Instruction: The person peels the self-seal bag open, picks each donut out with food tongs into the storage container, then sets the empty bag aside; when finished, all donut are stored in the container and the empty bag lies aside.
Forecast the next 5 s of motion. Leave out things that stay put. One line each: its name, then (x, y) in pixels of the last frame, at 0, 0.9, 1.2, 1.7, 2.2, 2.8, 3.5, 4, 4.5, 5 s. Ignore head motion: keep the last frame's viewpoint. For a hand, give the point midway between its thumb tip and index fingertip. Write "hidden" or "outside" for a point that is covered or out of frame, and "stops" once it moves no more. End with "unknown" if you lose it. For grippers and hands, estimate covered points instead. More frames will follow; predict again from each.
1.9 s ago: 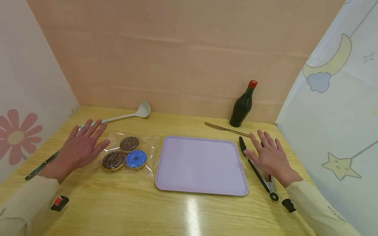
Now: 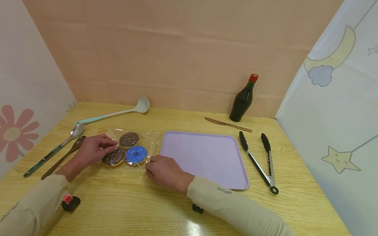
right hand: (150, 175) (153, 171) (157, 169) (163, 169) (150, 166) (155, 162) (162, 159) (152, 154) (156, 152) (163, 151)

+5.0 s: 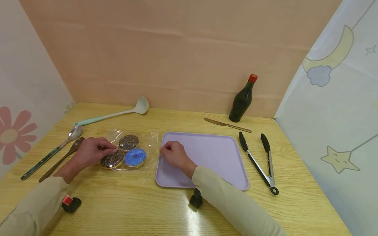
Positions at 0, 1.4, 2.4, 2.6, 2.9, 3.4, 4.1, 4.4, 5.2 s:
right hand: (163, 152) (161, 145) (165, 145) (166, 145) (168, 143) (159, 148) (160, 162) (159, 161) (159, 166)

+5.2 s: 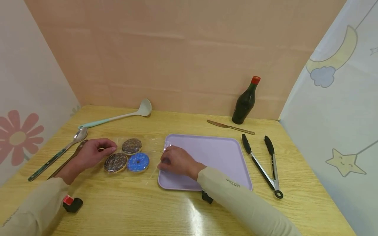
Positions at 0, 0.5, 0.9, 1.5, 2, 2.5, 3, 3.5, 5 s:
black-tipped metal food tongs: (265, 167) (265, 167) (265, 167) (265, 167) (265, 167) (265, 164) (264, 163) (254, 155) (184, 157)
right hand: (161, 167) (161, 168) (161, 168) (212, 162) (272, 164) (276, 169) (271, 167) (263, 161) (195, 160)

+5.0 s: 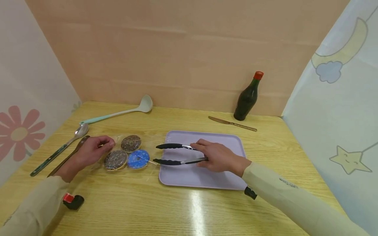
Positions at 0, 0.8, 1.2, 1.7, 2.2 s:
black-tipped metal food tongs: (184, 154) (178, 156) (177, 156) (175, 156) (173, 157)
right hand: (195, 158) (188, 158) (187, 157) (184, 157) (182, 158)

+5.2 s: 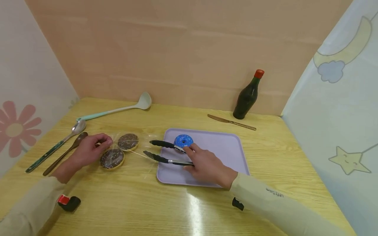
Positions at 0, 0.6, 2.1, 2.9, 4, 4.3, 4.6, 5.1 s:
chocolate sprinkle donut: (128, 142) (128, 142) (129, 140) (156, 148) (208, 147) stops
black-tipped metal food tongs: (174, 155) (164, 154) (157, 153) (186, 164) (236, 168) (235, 166) (234, 165) (210, 159)
right hand: (185, 160) (174, 158) (170, 159) (201, 171) (251, 180) (250, 176) (249, 175) (224, 167)

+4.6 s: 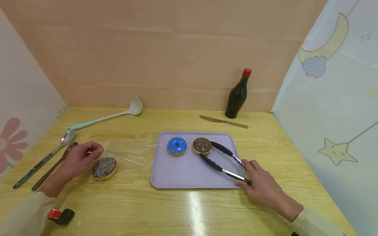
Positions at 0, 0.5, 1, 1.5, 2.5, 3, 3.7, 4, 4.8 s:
chocolate sprinkle donut: (105, 167) (105, 167) (105, 167) (105, 167) (105, 167) (105, 167) (105, 167) (105, 168) (123, 161)
black-tipped metal food tongs: (228, 164) (204, 160) (171, 161) (175, 161) (155, 159) (149, 161) (145, 163) (142, 164) (158, 164)
right hand: (244, 173) (218, 167) (186, 165) (189, 164) (168, 159) (162, 162) (156, 163) (155, 165) (174, 165)

